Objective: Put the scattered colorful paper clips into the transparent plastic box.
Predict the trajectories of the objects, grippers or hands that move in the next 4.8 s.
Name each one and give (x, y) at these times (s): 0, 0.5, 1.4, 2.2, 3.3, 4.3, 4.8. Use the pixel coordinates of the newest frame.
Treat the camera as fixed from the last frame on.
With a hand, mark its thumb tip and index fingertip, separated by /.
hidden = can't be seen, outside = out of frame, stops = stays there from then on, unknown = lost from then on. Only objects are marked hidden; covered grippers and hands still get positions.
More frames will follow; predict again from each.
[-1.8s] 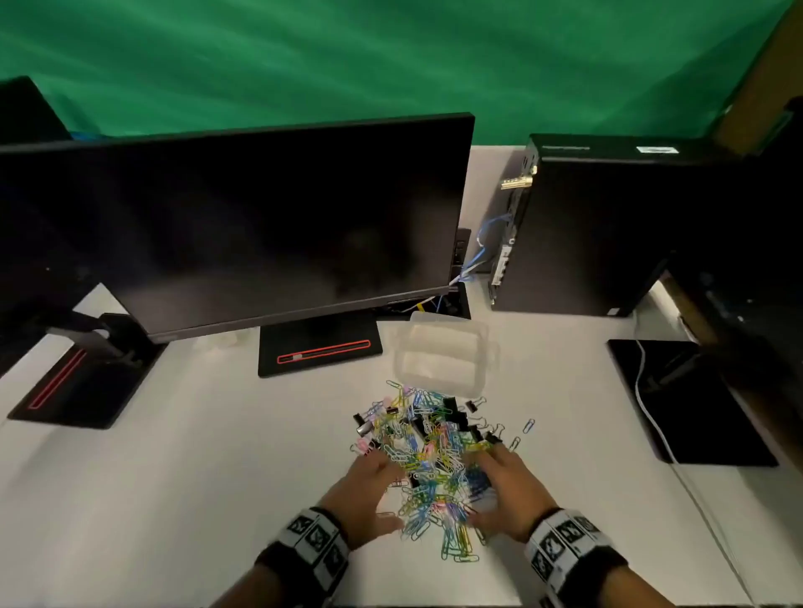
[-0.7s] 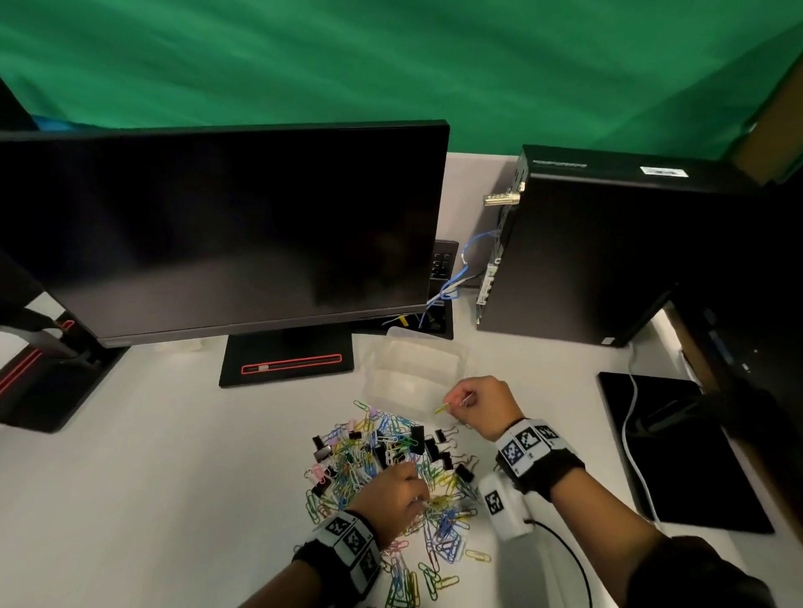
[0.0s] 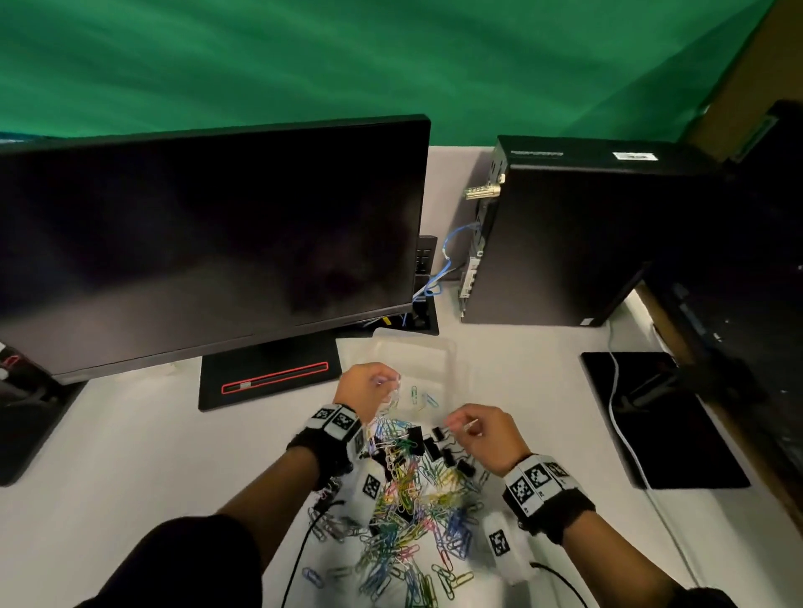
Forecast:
bunch of colorful paper clips: (412, 508) (412, 508) (415, 511) (410, 524) (410, 524) (410, 524) (439, 516)
left hand: (393, 382)/(399, 381) (402, 421)/(414, 406) (414, 472)/(422, 469) (390, 377)/(399, 374) (390, 375)/(399, 369) (422, 482)/(430, 459) (443, 529)/(445, 480)
right hand: (457, 433)/(445, 430) (445, 563)/(442, 479) (465, 474)/(452, 474) (421, 395)/(414, 384) (427, 373)/(423, 374) (461, 519)/(462, 482) (457, 522)/(454, 507)

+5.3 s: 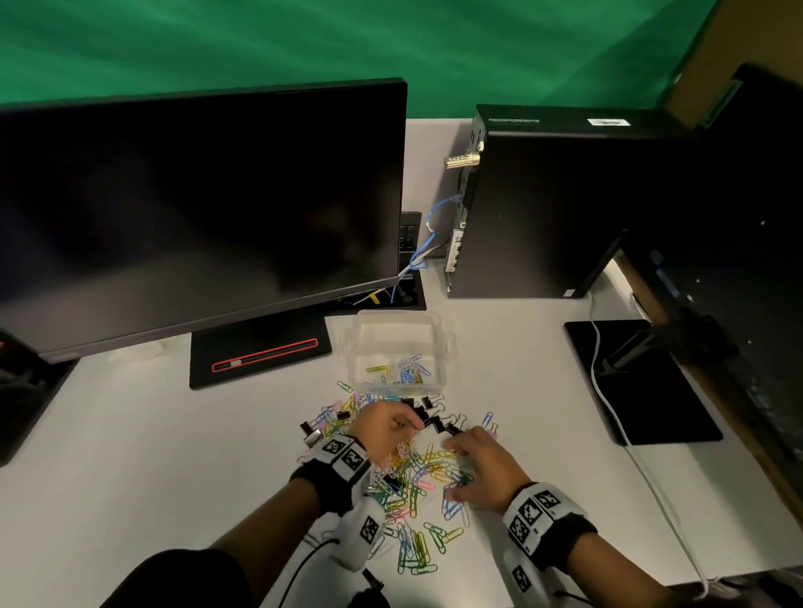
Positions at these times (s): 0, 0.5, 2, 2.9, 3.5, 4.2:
bunch of colorful paper clips: (417, 476) (394, 483) (408, 481) (400, 483) (390, 494) (390, 494)
left hand: (414, 427)/(421, 423) (377, 357)/(386, 355) (405, 522)/(396, 446) (392, 438)/(397, 433) (372, 365)/(377, 358) (379, 373)/(393, 361)
right hand: (446, 492)/(443, 449) (445, 438)/(436, 431) (434, 538)/(430, 438) (451, 452)/(435, 451) (430, 350)/(419, 351) (436, 392)/(419, 381)

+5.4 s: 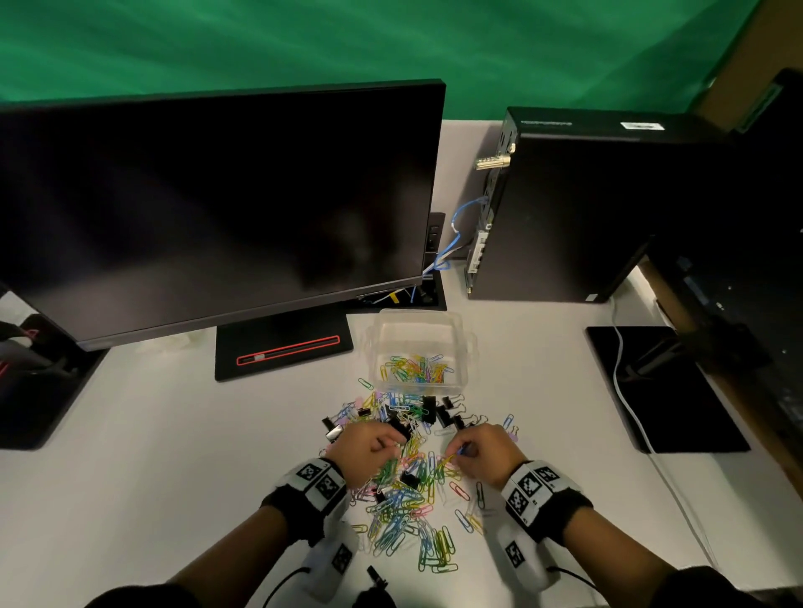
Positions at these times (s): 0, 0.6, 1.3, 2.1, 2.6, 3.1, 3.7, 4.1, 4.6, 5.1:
bunch of colorful paper clips: (414, 483) (411, 496) (411, 496) (410, 480) (417, 470) (397, 482) stops
small black binder clip: hidden hidden hidden hidden hidden (392, 466) (392, 466) (392, 466) (390, 473) (358, 465)
left hand: (398, 445)/(406, 437) (397, 364)/(404, 365) (402, 363)/(414, 355) (417, 548)/(405, 453) (399, 458)/(404, 449) (385, 417)/(392, 411) (389, 353)/(398, 346) (400, 375)/(409, 367) (392, 480)/(399, 464) (398, 457)/(398, 457)
right hand: (455, 458)/(447, 457) (452, 364)/(443, 361) (467, 434)/(460, 431) (412, 514)/(417, 450) (448, 464)/(440, 461) (451, 394)/(443, 391) (446, 382)/(429, 379) (415, 484)/(415, 464) (420, 484)/(407, 466) (423, 493)/(417, 470)

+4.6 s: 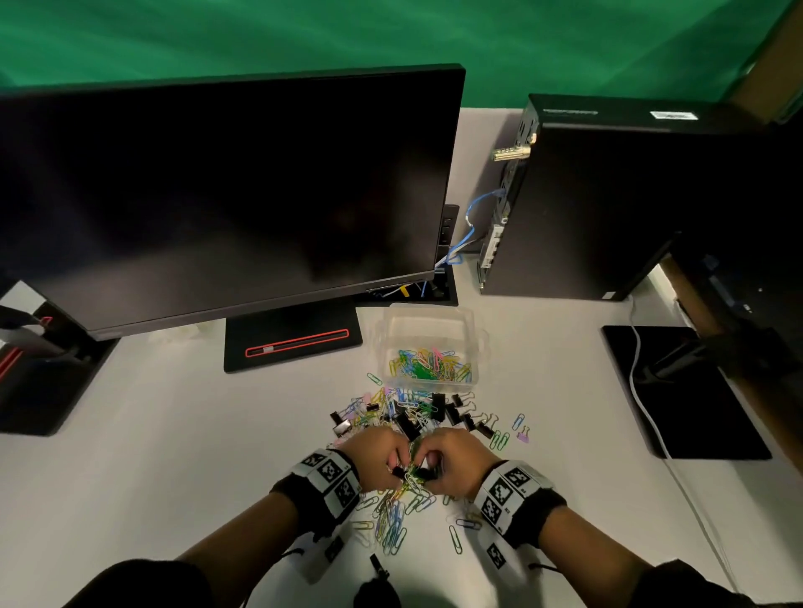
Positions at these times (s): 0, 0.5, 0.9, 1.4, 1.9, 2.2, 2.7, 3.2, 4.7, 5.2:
bunch of colorful paper clips: (401, 489) (401, 489) (401, 489) (401, 489) (403, 478) (411, 474) (409, 469) (416, 474) (404, 474) (414, 471)
black binder clip: (425, 474) (427, 478) (453, 463) (510, 481) stops
small black binder clip: (398, 471) (365, 462) (341, 455) (312, 446) stops
left hand: (400, 478)/(407, 462) (406, 456)/(406, 455) (361, 431)/(371, 422) (314, 448)/(320, 439) (395, 515)/(382, 428) (408, 501)/(403, 439) (392, 435)/(396, 435) (409, 357)/(425, 349) (386, 529)/(382, 434) (405, 475)/(406, 454)
right hand: (428, 482)/(414, 464) (431, 491)/(425, 468) (457, 480)/(458, 460) (514, 493)/(511, 479) (419, 525)/(435, 437) (411, 509)/(413, 465) (452, 468)/(448, 465) (460, 454)/(458, 447) (418, 529)/(424, 437) (422, 484)/(415, 467)

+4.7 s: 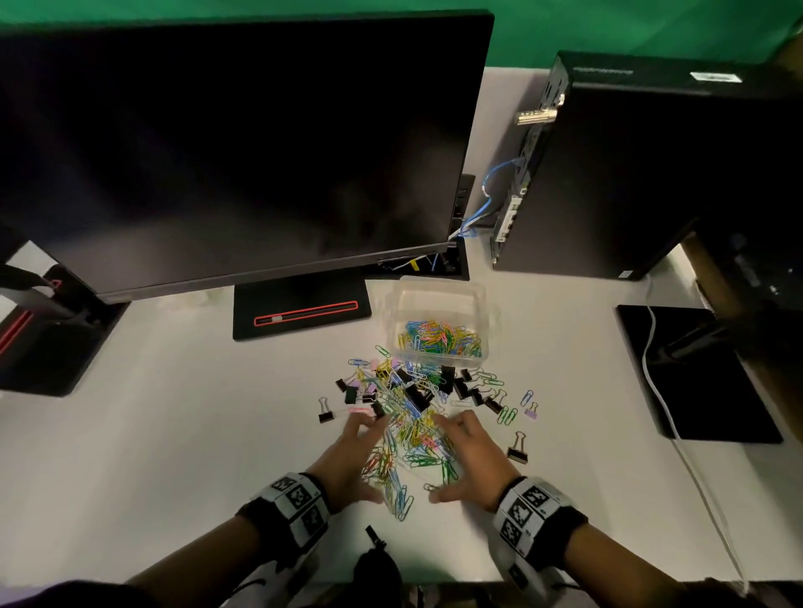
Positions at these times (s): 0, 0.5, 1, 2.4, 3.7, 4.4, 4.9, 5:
bunch of colorful paper clips: (412, 445) (421, 443) (424, 432) (429, 450) (418, 454) (420, 435) (423, 448) (423, 448)
large black binder clip: (417, 397) (417, 397) (417, 397) (428, 397) (335, 431) stops
left hand: (392, 496)/(390, 405) (412, 446)/(413, 426) (413, 385)/(415, 386) (435, 404)/(429, 371) (401, 483)/(397, 418) (404, 431)/(403, 424) (432, 326)/(432, 322) (431, 321)/(436, 318)
right hand: (424, 497)/(432, 409) (429, 455)/(422, 438) (465, 439)/(460, 426) (465, 398)/(451, 392) (440, 499)/(439, 415) (439, 442)/(435, 434) (466, 385)/(460, 378) (467, 363)/(463, 356)

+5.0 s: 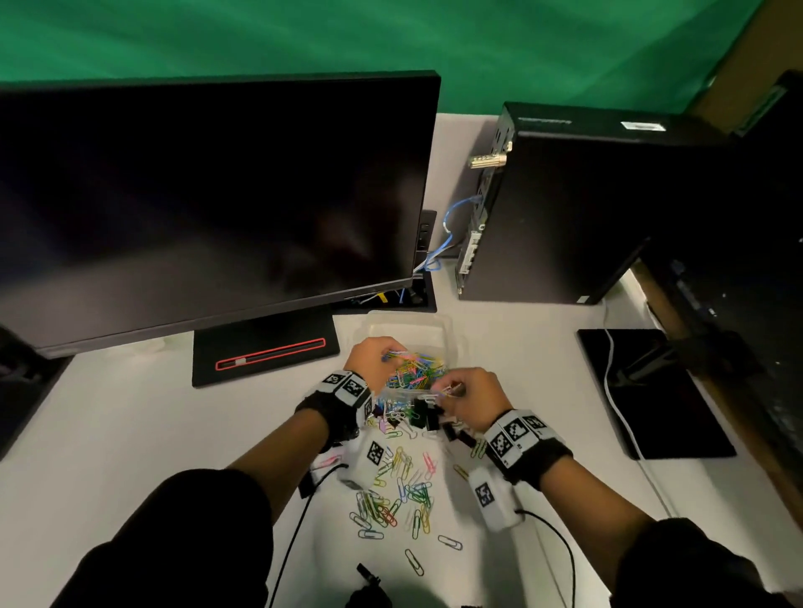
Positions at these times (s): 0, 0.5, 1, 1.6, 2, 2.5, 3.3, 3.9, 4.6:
bunch of colorful paper clips: (397, 491) (397, 491) (397, 491) (408, 501) (399, 507) (403, 490) (411, 478) (411, 478) (411, 487)
left hand: (399, 356)/(405, 353) (376, 382)/(398, 367) (376, 437)/(392, 435) (383, 494)/(404, 472) (374, 543)/(371, 470) (396, 496)/(394, 472) (402, 354)/(404, 362) (389, 395)/(402, 392) (387, 505)/(408, 469)
right hand: (438, 398)/(433, 391) (429, 386)/(413, 383) (447, 444)/(425, 436) (433, 516)/(426, 466) (424, 554)/(426, 461) (400, 512)/(403, 482) (439, 421)/(434, 422) (440, 362)/(422, 354) (420, 453)/(424, 441)

